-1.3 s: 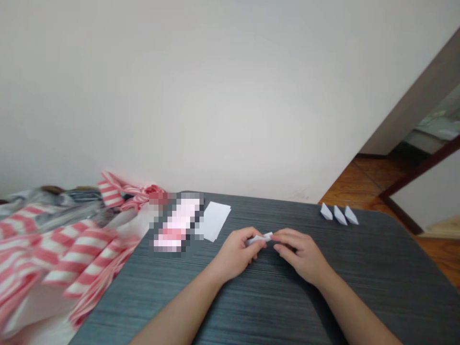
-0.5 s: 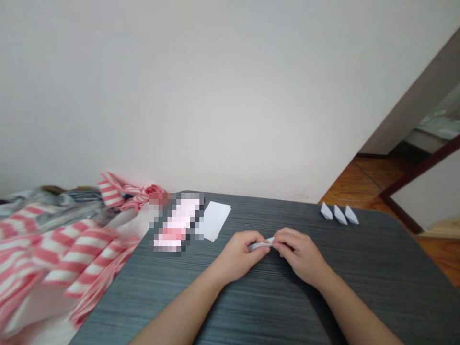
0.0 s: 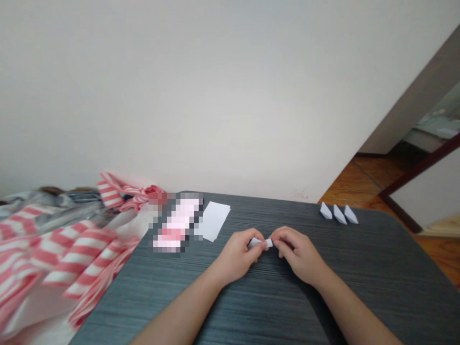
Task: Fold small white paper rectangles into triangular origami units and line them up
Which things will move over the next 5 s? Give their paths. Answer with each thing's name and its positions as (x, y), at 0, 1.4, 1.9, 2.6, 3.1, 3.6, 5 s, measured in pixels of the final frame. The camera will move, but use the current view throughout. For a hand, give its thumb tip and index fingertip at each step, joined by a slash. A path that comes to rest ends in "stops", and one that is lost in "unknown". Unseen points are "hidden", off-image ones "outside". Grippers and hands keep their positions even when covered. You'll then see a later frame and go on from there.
right hand: (276, 242)/(272, 248) (273, 247)/(271, 254) (272, 247)/(272, 256) (274, 247)/(271, 256) (273, 248)/(268, 253) (271, 251)/(271, 262) (276, 245)/(277, 254)

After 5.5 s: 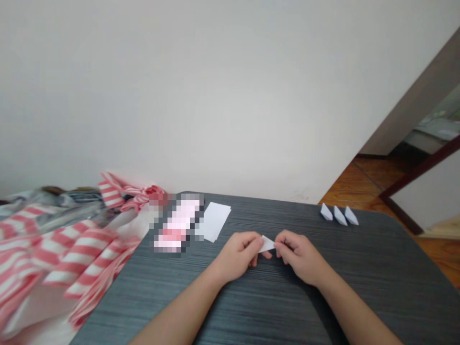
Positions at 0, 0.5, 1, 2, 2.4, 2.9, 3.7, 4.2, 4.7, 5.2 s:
white paper being folded: (266, 243) (268, 261) (272, 246) (268, 245) (270, 246) (266, 244) (261, 239) (261, 239) (264, 242) (263, 244)
left hand: (265, 237)/(270, 256) (266, 252)/(275, 253) (267, 249)/(269, 253) (267, 245)/(266, 248) (265, 249)/(269, 249) (266, 246)/(269, 251) (263, 241)/(265, 246) (265, 242)/(266, 248) (266, 247)/(269, 252) (267, 248)/(270, 251)
right hand: (277, 245)/(278, 255) (274, 249)/(277, 259) (281, 236)/(277, 248) (280, 244)/(276, 249) (279, 242)/(281, 253) (277, 242)/(276, 243) (277, 248)/(267, 246) (275, 249)/(265, 244) (274, 245)/(273, 253) (272, 246)/(271, 254)

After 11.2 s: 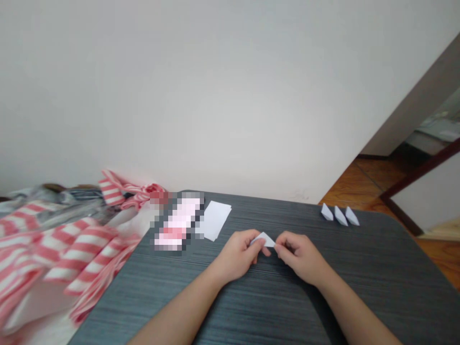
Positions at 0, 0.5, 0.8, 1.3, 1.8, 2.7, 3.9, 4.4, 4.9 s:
white paper being folded: (264, 241) (267, 244) (270, 237) (270, 237) (271, 236) (271, 234) (266, 244) (270, 248) (269, 251)
left hand: (266, 239)/(269, 253) (268, 243)/(271, 258) (262, 232)/(264, 241) (264, 237)/(263, 250) (263, 235)/(262, 250) (261, 234)/(260, 249) (272, 254)/(275, 241) (274, 258)/(274, 247) (270, 249)/(273, 254)

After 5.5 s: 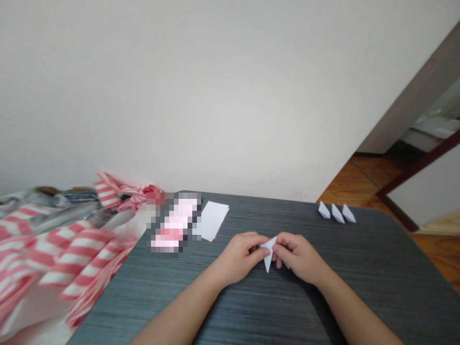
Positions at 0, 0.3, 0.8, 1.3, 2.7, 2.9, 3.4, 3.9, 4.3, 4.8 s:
white paper being folded: (269, 251) (269, 251) (269, 252) (268, 248) (266, 242) (267, 245) (273, 248) (273, 246) stops
left hand: (269, 251)/(276, 256) (273, 259)/(274, 258) (271, 256)/(271, 256) (270, 251)/(272, 248) (266, 242)/(267, 241) (266, 245)/(269, 244) (267, 252)/(271, 258) (270, 255)/(269, 262) (269, 253)/(268, 255) (269, 256)/(268, 259)
right hand: (272, 247)/(273, 257) (272, 248)/(273, 256) (270, 251)/(271, 255) (271, 250)/(269, 246) (273, 250)/(264, 239) (271, 252)/(265, 240) (274, 247)/(267, 246) (273, 247)/(268, 250) (274, 245)/(270, 249) (275, 247)/(266, 238)

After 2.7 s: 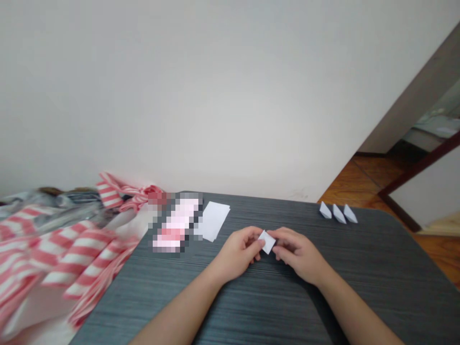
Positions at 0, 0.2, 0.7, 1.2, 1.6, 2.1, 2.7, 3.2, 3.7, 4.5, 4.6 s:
white paper being folded: (267, 241) (268, 244) (274, 247) (274, 246) (272, 244) (276, 244) (273, 244) (269, 241) stops
left hand: (267, 242)/(268, 240) (267, 244)/(270, 243) (268, 251)/(272, 258) (271, 254)/(270, 261) (270, 253)/(269, 254) (270, 255)/(269, 258) (269, 253)/(270, 256) (263, 244)/(267, 242) (263, 244)/(268, 244) (268, 251)/(266, 257) (267, 251)/(267, 257)
right hand: (274, 249)/(265, 238) (272, 252)/(266, 240) (275, 247)/(268, 245) (274, 247)/(269, 250) (275, 244)/(271, 249) (276, 247)/(267, 238) (274, 247)/(265, 238) (273, 246)/(265, 229) (272, 244)/(269, 245) (273, 243)/(271, 248) (273, 243)/(271, 249)

